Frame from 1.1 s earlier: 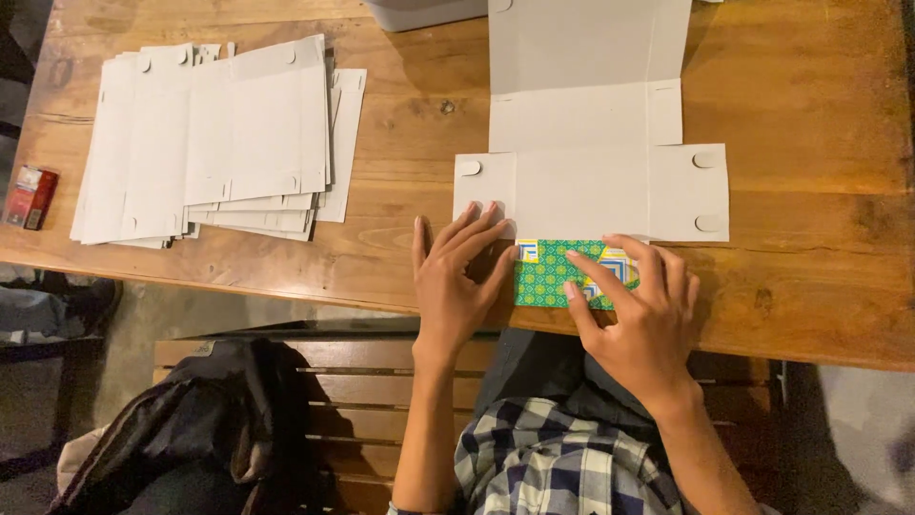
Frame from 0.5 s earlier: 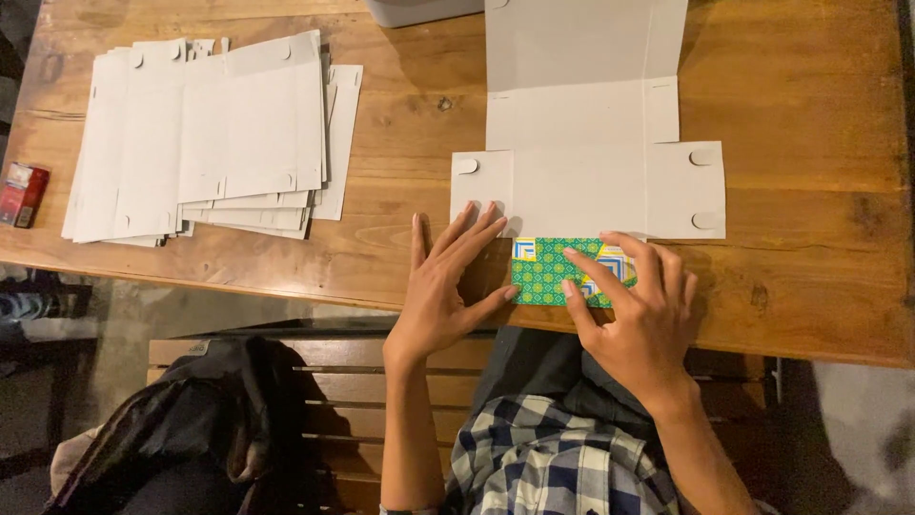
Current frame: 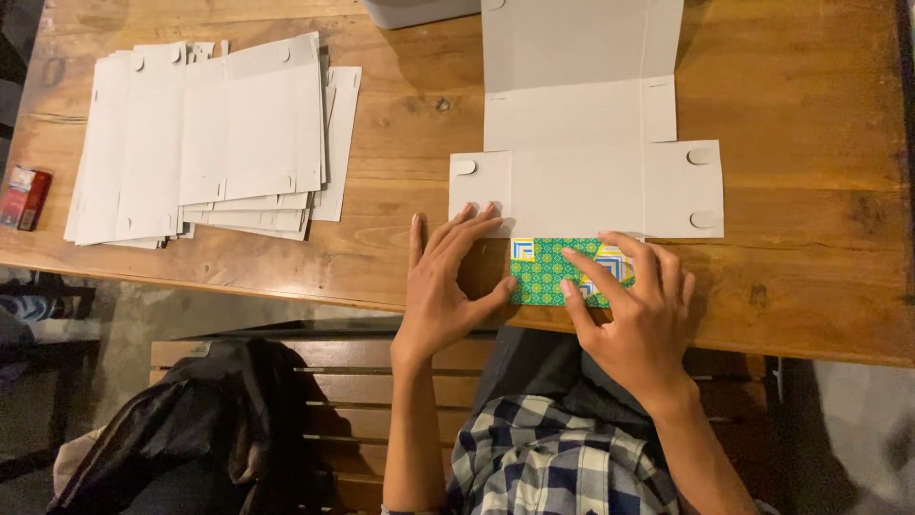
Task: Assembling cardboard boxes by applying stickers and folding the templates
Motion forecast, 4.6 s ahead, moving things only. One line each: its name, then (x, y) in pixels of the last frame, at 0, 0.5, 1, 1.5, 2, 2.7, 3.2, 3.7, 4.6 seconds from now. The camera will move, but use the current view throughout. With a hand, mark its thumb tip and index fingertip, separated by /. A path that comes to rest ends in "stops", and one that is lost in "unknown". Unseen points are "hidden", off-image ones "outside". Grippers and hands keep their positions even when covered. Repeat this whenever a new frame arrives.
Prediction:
left hand: (517, 287)/(504, 222) (518, 254)/(500, 223) (517, 256)/(502, 224) (515, 298)/(503, 220) (521, 297)/(501, 215) (528, 242)/(500, 220) (530, 267)/(504, 222) (526, 309)/(507, 228) (520, 241)/(500, 224)

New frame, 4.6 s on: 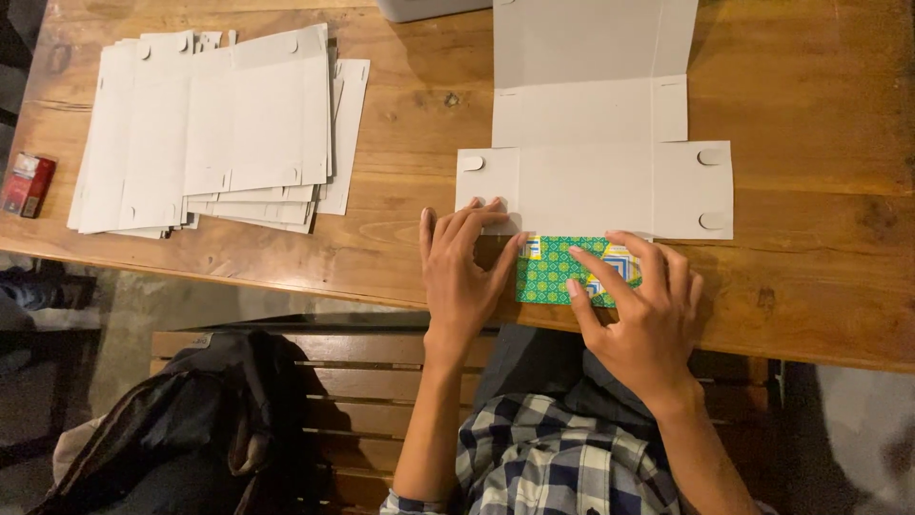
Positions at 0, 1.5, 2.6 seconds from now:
left hand: (528, 238)/(508, 221) (531, 295)/(523, 223) (534, 318)/(518, 236)
right hand: (575, 281)/(573, 254) (577, 280)/(573, 252) (670, 287)/(620, 243)

